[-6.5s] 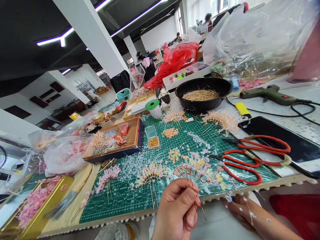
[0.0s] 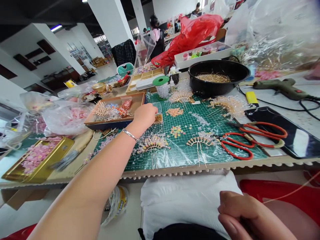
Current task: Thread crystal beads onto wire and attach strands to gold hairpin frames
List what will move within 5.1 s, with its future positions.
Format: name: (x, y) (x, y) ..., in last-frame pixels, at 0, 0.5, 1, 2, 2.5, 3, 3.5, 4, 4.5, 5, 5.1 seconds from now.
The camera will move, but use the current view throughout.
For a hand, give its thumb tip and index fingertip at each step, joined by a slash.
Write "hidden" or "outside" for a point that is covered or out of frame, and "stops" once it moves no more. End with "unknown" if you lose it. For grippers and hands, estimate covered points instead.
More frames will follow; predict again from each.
long thin gold wire: hidden (300, 214) (296, 221) (291, 228) outside (263, 220) (264, 208) (266, 236) (271, 205) (256, 177) (278, 169)
left hand: (158, 112)/(156, 115) (212, 213)/(218, 208) (206, 222)/(213, 227) (197, 217)/(208, 220) (166, 180)/(172, 186) (221, 195)/(223, 204) (211, 171)/(214, 177) (163, 146)/(166, 148) (245, 202)/(251, 215) (236, 186)/(236, 200) (235, 191)/(235, 204)

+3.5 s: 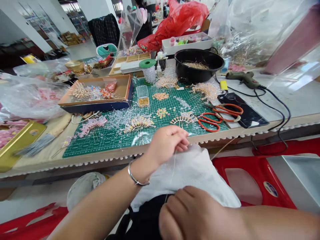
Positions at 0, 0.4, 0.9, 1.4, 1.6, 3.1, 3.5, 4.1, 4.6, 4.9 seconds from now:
orange scissors with cream-wrapped handle: (225, 111) (225, 111) (225, 111) (225, 111) (225, 111) hidden hidden (229, 126) (227, 118) (227, 118)
long thin gold wire: (220, 151) (217, 158) (224, 149) (217, 130) (231, 123) (222, 137) (221, 136) hidden hidden hidden
left hand: (188, 135)/(190, 140) (148, 115)/(152, 117) (209, 154)/(212, 160) (203, 138)/(203, 148) (203, 143)/(202, 153) (203, 150)/(204, 159) (201, 149)/(202, 158) (203, 146)/(207, 156) (208, 136)/(214, 140) (183, 115)/(187, 119)
right hand: (165, 218)/(164, 222) (184, 203)/(183, 214) (150, 228)/(153, 222) (197, 162)/(195, 165) (219, 126)/(218, 122) unknown

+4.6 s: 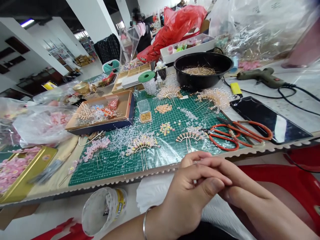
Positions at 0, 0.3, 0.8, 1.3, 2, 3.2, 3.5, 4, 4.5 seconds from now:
short piece of gold wire: hidden (205, 161) (207, 164) (206, 179) (200, 211) (208, 229) stops
left hand: (226, 180)/(236, 187) (188, 142)/(194, 145) (169, 130)/(171, 132) (171, 126)/(173, 131) (215, 220)/(205, 206) (203, 235)/(193, 216) (204, 236)/(195, 214) (203, 231)/(200, 225) (202, 237)/(199, 223)
right hand: (211, 186)/(195, 166) (216, 160)/(216, 174) (214, 160)/(219, 177) (214, 173)/(218, 189) (209, 218)/(204, 225) (221, 239)/outside outside (222, 235)/outside (224, 239)/outside

